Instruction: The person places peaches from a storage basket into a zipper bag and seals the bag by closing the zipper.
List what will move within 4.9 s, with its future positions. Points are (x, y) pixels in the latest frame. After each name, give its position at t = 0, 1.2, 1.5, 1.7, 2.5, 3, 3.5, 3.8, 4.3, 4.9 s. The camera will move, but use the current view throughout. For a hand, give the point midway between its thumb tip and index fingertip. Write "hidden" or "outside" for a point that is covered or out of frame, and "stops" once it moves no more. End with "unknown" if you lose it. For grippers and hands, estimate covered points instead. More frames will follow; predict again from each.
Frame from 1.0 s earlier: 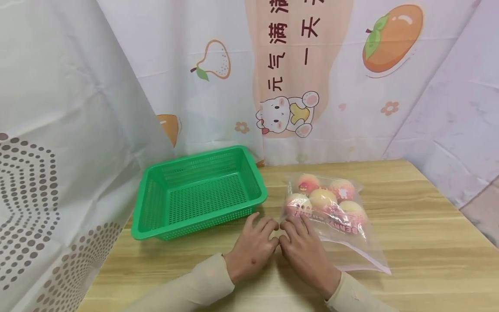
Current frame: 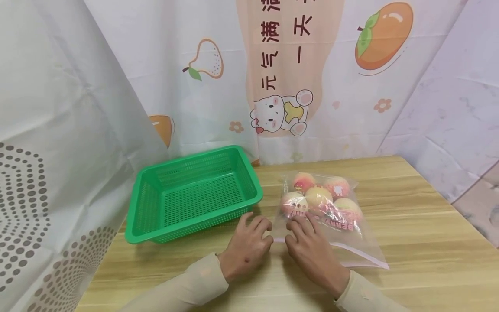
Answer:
right hand: (293, 245) (301, 247) (303, 248) (304, 246) (307, 247) (313, 248) (318, 248) (321, 249) (322, 251) (325, 251)

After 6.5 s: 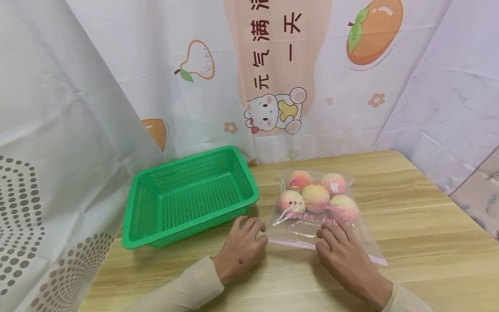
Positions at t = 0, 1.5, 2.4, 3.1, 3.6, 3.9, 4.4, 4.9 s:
right hand: (325, 252) (328, 254) (330, 255) (332, 256) (334, 256) stops

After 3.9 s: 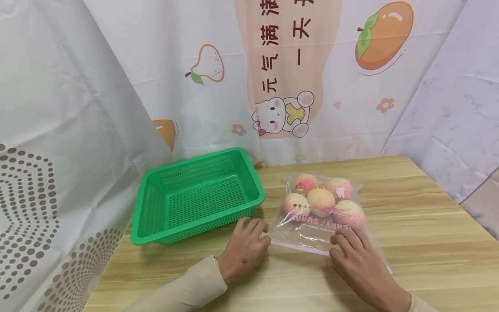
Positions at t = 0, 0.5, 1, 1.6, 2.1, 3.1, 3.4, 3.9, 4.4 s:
right hand: (339, 260) (341, 260) (342, 260) (343, 260) (345, 261) (350, 262) (351, 262) (354, 264) (355, 263)

